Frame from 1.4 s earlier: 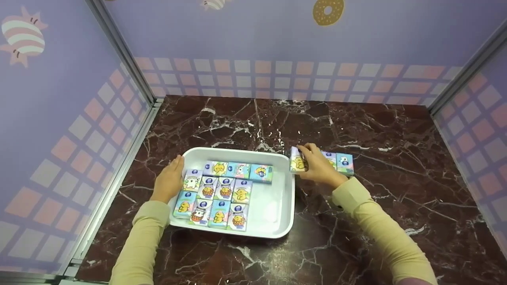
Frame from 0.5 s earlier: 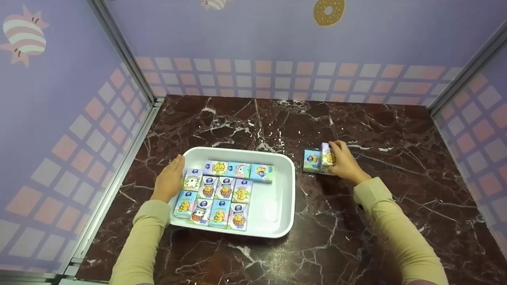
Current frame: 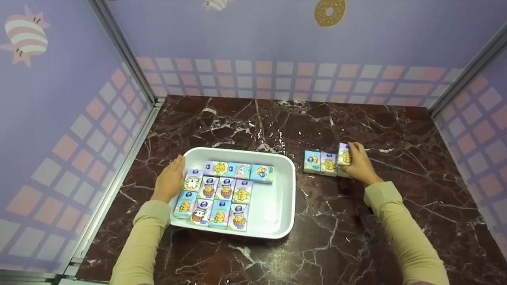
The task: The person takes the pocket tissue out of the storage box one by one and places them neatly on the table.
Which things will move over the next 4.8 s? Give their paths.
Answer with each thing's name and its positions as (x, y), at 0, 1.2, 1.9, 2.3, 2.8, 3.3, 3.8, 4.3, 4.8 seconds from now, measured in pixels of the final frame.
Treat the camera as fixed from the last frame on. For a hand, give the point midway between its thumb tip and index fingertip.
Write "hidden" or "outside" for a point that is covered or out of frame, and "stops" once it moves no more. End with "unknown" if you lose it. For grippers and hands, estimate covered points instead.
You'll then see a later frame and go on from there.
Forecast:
purple tissue pack with yellow cartoon: (346, 154) (363, 166) stops
right hand: (344, 151) (361, 161) (358, 161) (344, 155) (326, 154) (310, 154) (289, 159) (275, 164) (268, 164)

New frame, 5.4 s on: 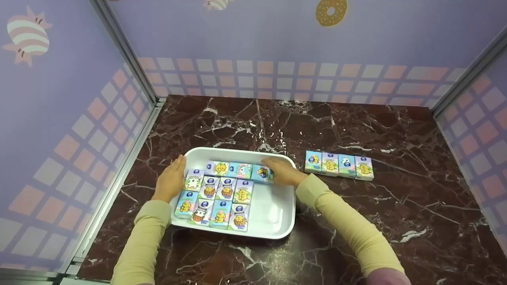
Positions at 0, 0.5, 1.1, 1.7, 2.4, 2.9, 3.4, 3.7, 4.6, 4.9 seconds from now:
blue tissue pack with yellow cartoon and round logo: (262, 173) (263, 176) (262, 176) (264, 181) (264, 179) (268, 168) (285, 154) (297, 148) (332, 150) (342, 151)
right hand: (265, 166) (265, 170) (256, 173) (262, 178) (264, 174) (268, 162) (285, 148) (297, 144) (331, 147) (341, 148)

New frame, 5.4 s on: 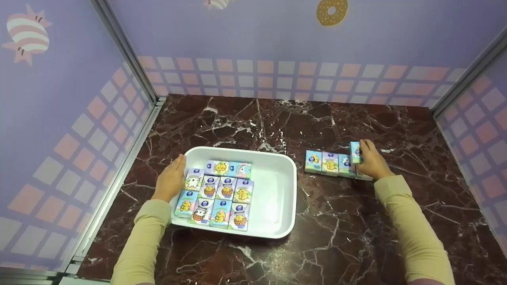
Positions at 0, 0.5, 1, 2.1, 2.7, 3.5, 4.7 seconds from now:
blue tissue pack with yellow cartoon and round logo: (358, 153) (373, 158) (382, 163) (380, 168) stops
right hand: (357, 150) (373, 154) (382, 160) (376, 160) (339, 143) (286, 170) (281, 178)

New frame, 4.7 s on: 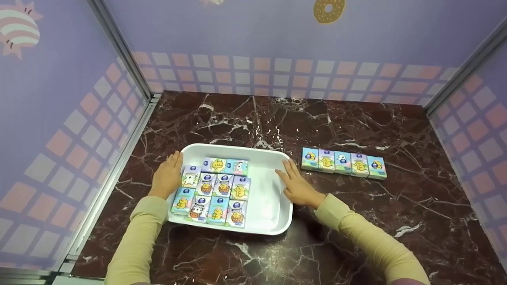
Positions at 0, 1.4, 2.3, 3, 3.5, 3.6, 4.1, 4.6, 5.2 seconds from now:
lilac tissue pack with basket cartoon: (236, 214) (237, 214) (252, 215) (271, 216) stops
purple and green tissue pack with yellow cartoon: (214, 165) (215, 165) (228, 166) (243, 167) stops
blue and pink tissue pack with white cartoon: (237, 167) (238, 167) (251, 168) (266, 170) stops
purple and green tissue pack with white cat: (190, 177) (192, 177) (206, 177) (220, 179) stops
lilac tissue pack with basket cartoon: (206, 184) (208, 185) (221, 185) (237, 187) stops
lilac tissue pack with basket cartoon: (223, 185) (224, 185) (238, 186) (255, 188) stops
purple tissue pack with yellow cartoon: (240, 188) (241, 188) (255, 189) (272, 190) stops
blue tissue pack with yellow duck: (183, 201) (184, 203) (199, 203) (216, 205) stops
lilac tissue pack with white cat in basket: (200, 208) (200, 209) (215, 210) (233, 212) stops
blue tissue pack with yellow duck: (218, 211) (218, 211) (234, 212) (252, 214) stops
left hand: (178, 159) (195, 175) (207, 176) (223, 180) (210, 169) (206, 167) (181, 162) (174, 161) (176, 161)

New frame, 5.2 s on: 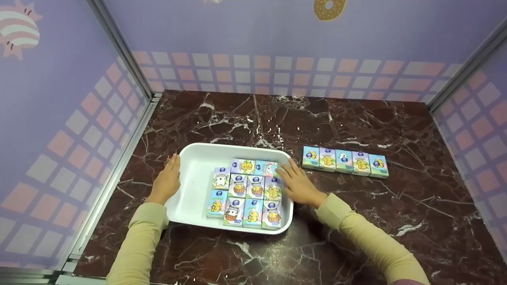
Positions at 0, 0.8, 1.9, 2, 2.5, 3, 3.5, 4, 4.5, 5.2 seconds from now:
lilac tissue pack with basket cartoon: (272, 215) (272, 215) (270, 215) (270, 214) (270, 215) (271, 215) (272, 215) (270, 215) (272, 212) (279, 180)
right hand: (277, 174) (268, 205) (270, 214) (270, 213) (269, 212) (270, 213) (270, 214) (270, 214) (269, 212) (280, 177)

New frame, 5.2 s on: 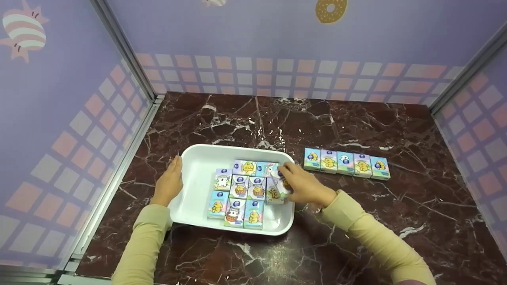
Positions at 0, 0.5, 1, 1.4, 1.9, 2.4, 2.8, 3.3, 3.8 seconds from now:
lilac tissue pack with basket cartoon: (280, 181) (308, 165) (337, 156) (359, 153) (382, 156) (397, 161) (402, 167) stops
right hand: (281, 178) (308, 161) (336, 152) (358, 150) (383, 153) (398, 157) (403, 164) (400, 168) (398, 164)

